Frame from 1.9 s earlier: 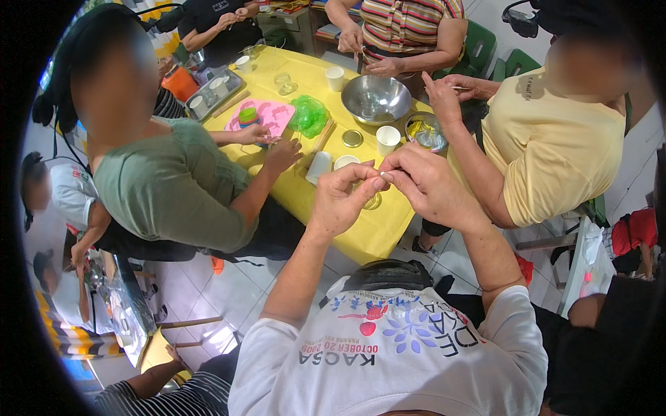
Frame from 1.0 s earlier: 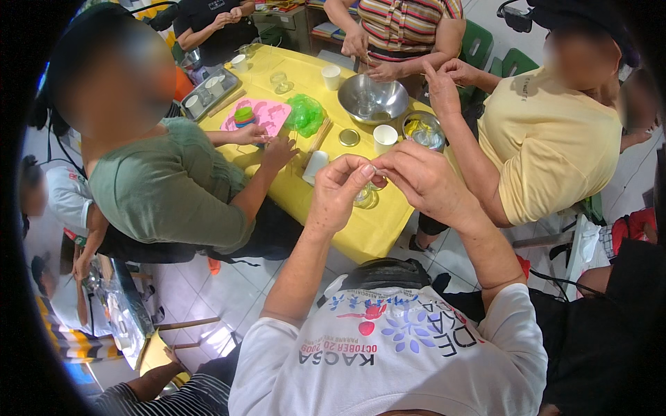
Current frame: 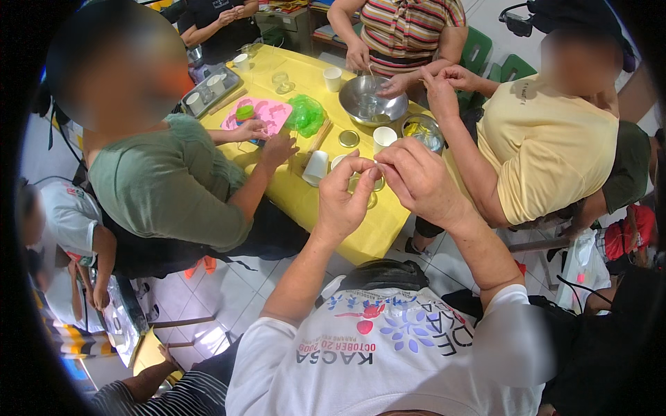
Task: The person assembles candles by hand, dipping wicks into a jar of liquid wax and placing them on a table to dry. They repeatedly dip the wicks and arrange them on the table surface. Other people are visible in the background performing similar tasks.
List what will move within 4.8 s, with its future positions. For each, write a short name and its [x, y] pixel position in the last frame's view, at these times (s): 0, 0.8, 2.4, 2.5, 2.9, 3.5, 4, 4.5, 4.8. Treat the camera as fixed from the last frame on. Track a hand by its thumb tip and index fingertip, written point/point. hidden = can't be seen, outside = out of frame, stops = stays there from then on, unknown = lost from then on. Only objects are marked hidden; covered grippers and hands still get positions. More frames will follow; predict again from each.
white candle wick with metal tab and holder stick: [375, 171] [369, 192] [369, 195] [369, 195] [378, 177] [372, 171] [363, 176] [363, 188] [360, 189]
left hand: [374, 171]/[372, 167] [369, 170]/[374, 170] [374, 183]/[377, 183] [375, 183]/[377, 182] [378, 182]/[376, 176] [372, 177]/[368, 170] [344, 180]/[342, 170] [334, 234]/[333, 231] [337, 240]/[337, 237]
right hand: [384, 171]/[386, 160] [384, 174]/[376, 160] [383, 185]/[385, 176] [384, 184]/[385, 175] [386, 180]/[389, 172] [378, 169]/[381, 162] [374, 177]/[375, 170] [369, 187]/[371, 184] [366, 189]/[367, 186]

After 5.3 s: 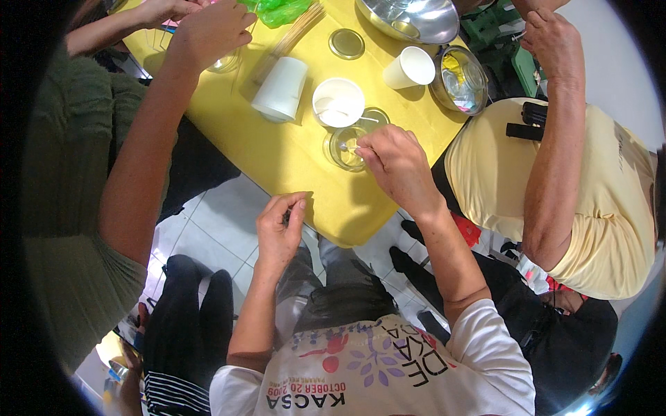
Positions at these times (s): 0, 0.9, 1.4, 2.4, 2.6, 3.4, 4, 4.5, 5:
white candle wick with metal tab and holder stick: [353, 147] [354, 148] [353, 148] [353, 148] [354, 149] [356, 149] [363, 147] [365, 151] [363, 156]
left hand: [302, 202]/[301, 195] [309, 201]/[308, 193] [311, 201]/[311, 193] [310, 200]/[311, 193] [310, 201]/[311, 193] [311, 201]/[311, 193] [311, 202]/[313, 195] [344, 179]/[315, 139] [355, 167]/[329, 133]
right hand: [363, 151]/[367, 148] [362, 154]/[368, 147] [360, 155]/[364, 146] [356, 157]/[359, 148] [356, 157]/[359, 147] [361, 162]/[361, 142] [365, 162]/[366, 129] [394, 158]/[394, 149] [392, 191]/[393, 183]

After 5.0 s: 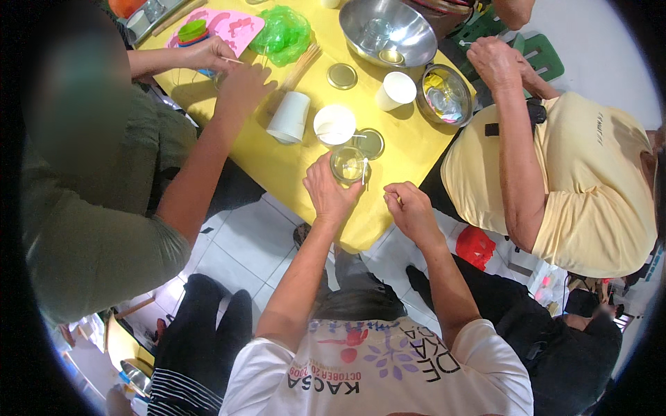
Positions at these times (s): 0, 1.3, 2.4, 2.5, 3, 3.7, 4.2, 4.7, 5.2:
left hand: [358, 181]/[333, 152] outside unknown

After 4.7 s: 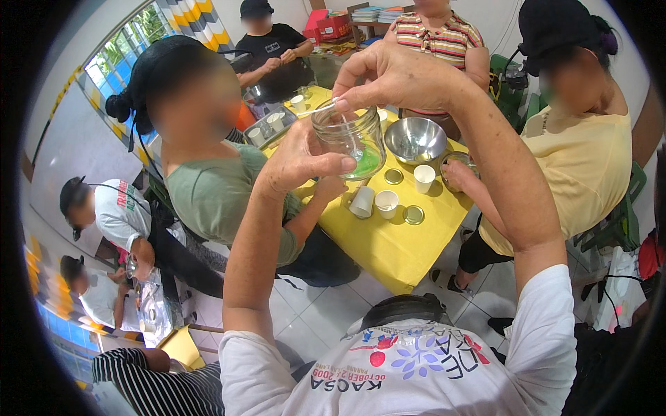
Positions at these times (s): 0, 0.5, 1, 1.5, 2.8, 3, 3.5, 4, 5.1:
clear glass jar: [349, 139] [354, 145] [355, 146] [354, 147] [361, 149] [360, 147] [356, 138] [355, 132] [364, 119]
white candle wick with metal tab and holder stick: [344, 119] [350, 124] [352, 125] [348, 127] [351, 127] [350, 125] [353, 117] [355, 112] [355, 101]
left hand: [349, 163]/[351, 121] [355, 167]/[356, 123] [355, 170]/[354, 123] [355, 168]/[358, 122] [368, 172]/[362, 126] [367, 170]/[360, 125] [358, 158]/[357, 118] [356, 150]/[354, 113] [366, 139]/[361, 103]
right hand: [342, 109]/[343, 103] [348, 114]/[348, 107] [349, 114]/[349, 108] [347, 116]/[347, 110] [350, 116]/[342, 106] [350, 114]/[344, 103] [352, 104]/[347, 97] [355, 96]/[350, 90] [366, 86]/[361, 83]

